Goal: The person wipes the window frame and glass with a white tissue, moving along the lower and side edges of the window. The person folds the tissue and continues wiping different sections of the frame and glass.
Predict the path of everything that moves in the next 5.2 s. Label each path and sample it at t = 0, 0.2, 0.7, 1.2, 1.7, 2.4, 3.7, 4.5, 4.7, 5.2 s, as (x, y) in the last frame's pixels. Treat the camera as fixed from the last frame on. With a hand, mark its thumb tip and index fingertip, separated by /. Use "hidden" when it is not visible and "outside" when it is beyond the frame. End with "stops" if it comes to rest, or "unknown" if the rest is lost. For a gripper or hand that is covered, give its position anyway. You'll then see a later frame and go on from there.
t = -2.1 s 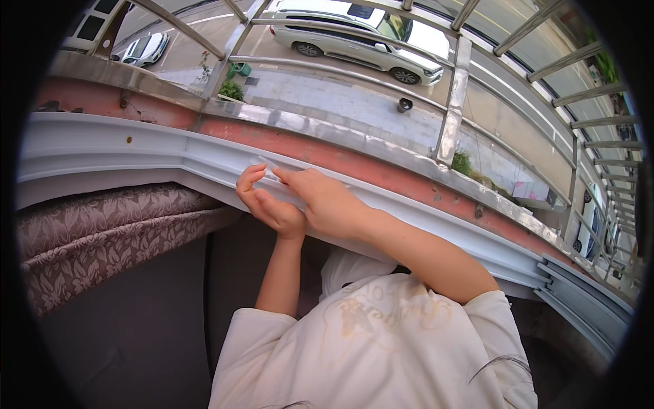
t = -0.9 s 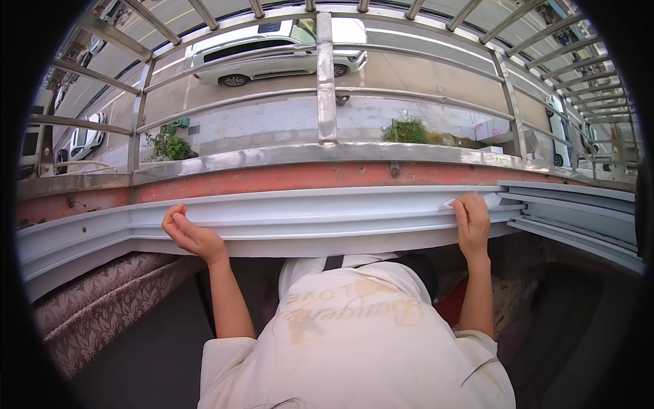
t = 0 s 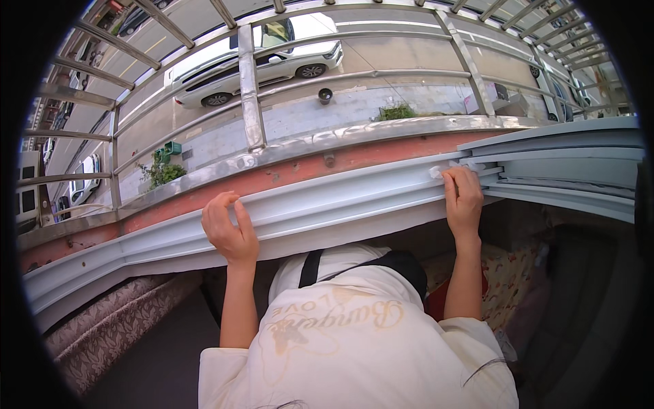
white tissue: (446, 173) (447, 171) (379, 177) (404, 171) (308, 189) (445, 170) (377, 179) (525, 190) (475, 177) (479, 169)
right hand: (447, 178)/(446, 175) (458, 176)/(460, 173) (358, 203)/(372, 178) (395, 187)/(402, 177) (288, 221)/(293, 203) (445, 173)/(447, 176) (371, 187)/(382, 177) (520, 198)/(525, 197) (485, 175)/(490, 170) (473, 175)/(485, 162)

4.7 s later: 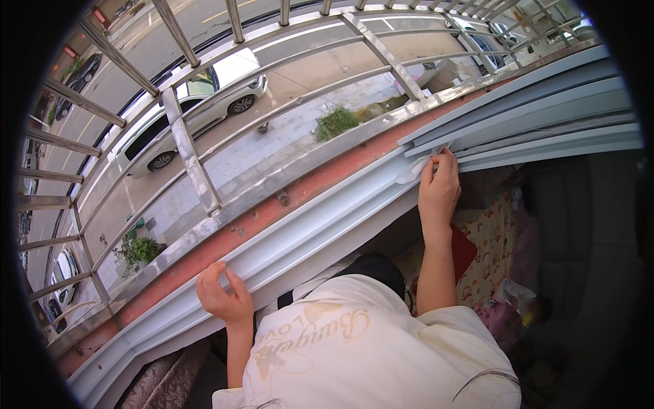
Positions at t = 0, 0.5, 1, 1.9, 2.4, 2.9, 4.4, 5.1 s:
white tissue: (423, 165) (425, 154) (413, 162) (330, 205) (322, 166) (336, 147) (364, 228) (386, 211)
sliding glass window panel: (516, 102) (516, 102) (516, 102) (516, 102) (516, 102) (516, 102) (534, 85) (311, 97)
left hand: (224, 272)/(221, 266) (228, 272)/(222, 265) (230, 273)/(224, 266) (230, 273)/(225, 266) (230, 272)/(225, 266) (229, 270)/(222, 264) (480, 126)/(475, 92) (241, 277)/(225, 226)
right hand: (432, 159)/(436, 153) (421, 162)/(429, 145) (417, 162)/(422, 150) (340, 203)/(343, 204) (324, 170)/(311, 161) (335, 147)/(327, 143) (379, 235)/(380, 239) (405, 222)/(402, 226)

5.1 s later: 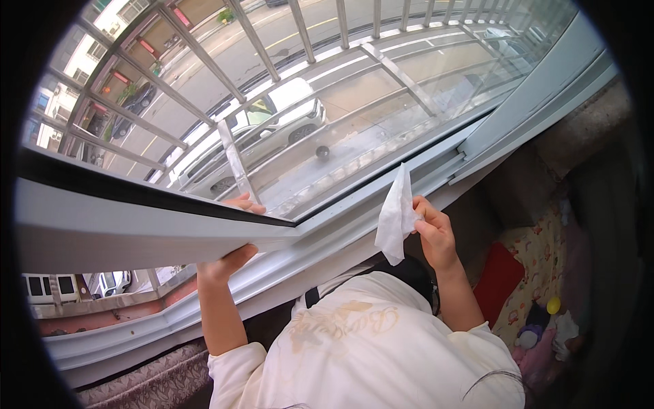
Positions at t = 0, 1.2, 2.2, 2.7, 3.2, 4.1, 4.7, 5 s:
white tissue: (396, 216) (327, 210) (283, 239) (365, 191) (386, 218) (160, 248) (167, 236) (164, 247)
sliding glass window panel: (307, 123) (273, 166) stops
left hand: (257, 250)/(250, 212) (300, 270)/(300, 264) (297, 272)/(296, 264) (317, 265)/(318, 260) (334, 269)/(337, 255) (153, 247)/(157, 247) (160, 238)/(165, 233) (151, 249)/(157, 239)
right hand: (414, 226)/(413, 230) (337, 213)/(326, 204) (303, 240)/(285, 236) (374, 192)/(367, 189) (391, 207)/(371, 203) (183, 226)/(178, 211) (179, 243)/(176, 219) (172, 240)/(172, 233)

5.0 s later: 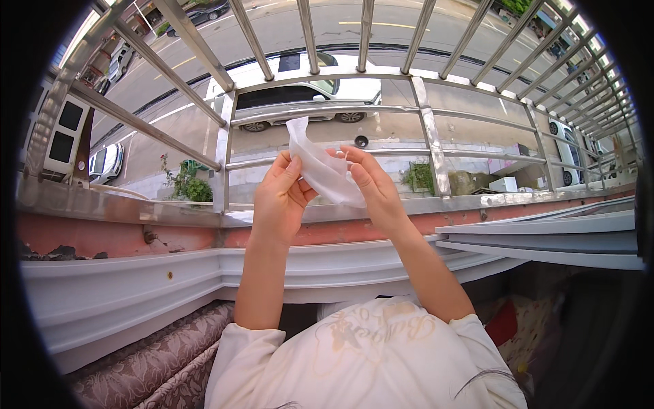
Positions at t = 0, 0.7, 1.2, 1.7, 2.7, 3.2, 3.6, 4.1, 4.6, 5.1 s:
white tissue: (322, 167) (413, 271) (489, 260) (484, 256) (480, 248) (424, 253) (355, 258) (359, 260) (380, 252) (283, 267)
left hand: (293, 157)/(308, 149) (398, 271)/(406, 253) (450, 274)/(451, 269) (477, 265)/(478, 256) (462, 251)/(452, 254) (406, 260)/(396, 263) (323, 265)/(312, 266) (332, 266)/(320, 271) (357, 264)/(349, 267) (249, 261)/(242, 264)
right hand: (354, 166)/(342, 155) (422, 284)/(418, 278) (498, 257)/(501, 254) (493, 255)/(497, 250) (512, 248)/(514, 245) (522, 244)/(522, 241) (514, 245)/(512, 243) (498, 245)/(497, 244) (490, 242)/(488, 242) (487, 242)/(486, 241)

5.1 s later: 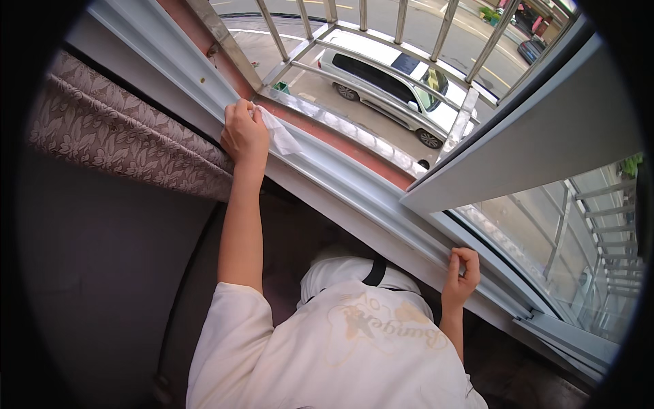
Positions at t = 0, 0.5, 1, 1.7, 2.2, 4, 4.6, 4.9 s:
white tissue: (276, 133) (330, 97) (308, 119) (313, 128) (302, 89) (257, 130) (245, 123) (278, 136)
left hand: (258, 109)/(252, 109) (320, 86)/(321, 76) (306, 121)/(309, 91) (254, 126)/(254, 120) (259, 154)/(255, 148) (247, 153)/(243, 148) (248, 159)/(245, 152) (231, 151)/(228, 147)
right hand: (454, 255)/(454, 252) (409, 244)/(409, 238) (318, 139)/(324, 119) (333, 117)/(335, 113) (309, 88)/(312, 85) (258, 153)/(257, 145) (245, 146)/(243, 138) (272, 159)/(265, 146)

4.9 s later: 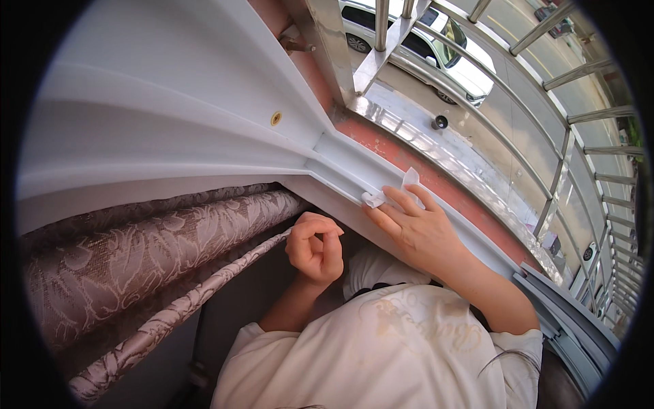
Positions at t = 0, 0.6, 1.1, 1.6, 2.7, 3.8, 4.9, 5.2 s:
white tissue: (393, 191) (371, 191) (403, 210) hidden (514, 158) (491, 191) (483, 267) (449, 246)
left hand: (331, 227)/(329, 226) (328, 217)/(325, 213) (320, 214)/(317, 211) (362, 200)/(362, 199) (452, 168)/(455, 134) (472, 147)/(458, 163) (462, 268)/(468, 263) (439, 248)/(444, 243)
right hand: (387, 227)/(377, 209) (390, 220)/(373, 202) (411, 235)/(406, 227) (465, 258)/(451, 238) (552, 168)/(552, 141) (547, 217)/(542, 213) (482, 279)/(487, 272) (452, 254)/(457, 250)

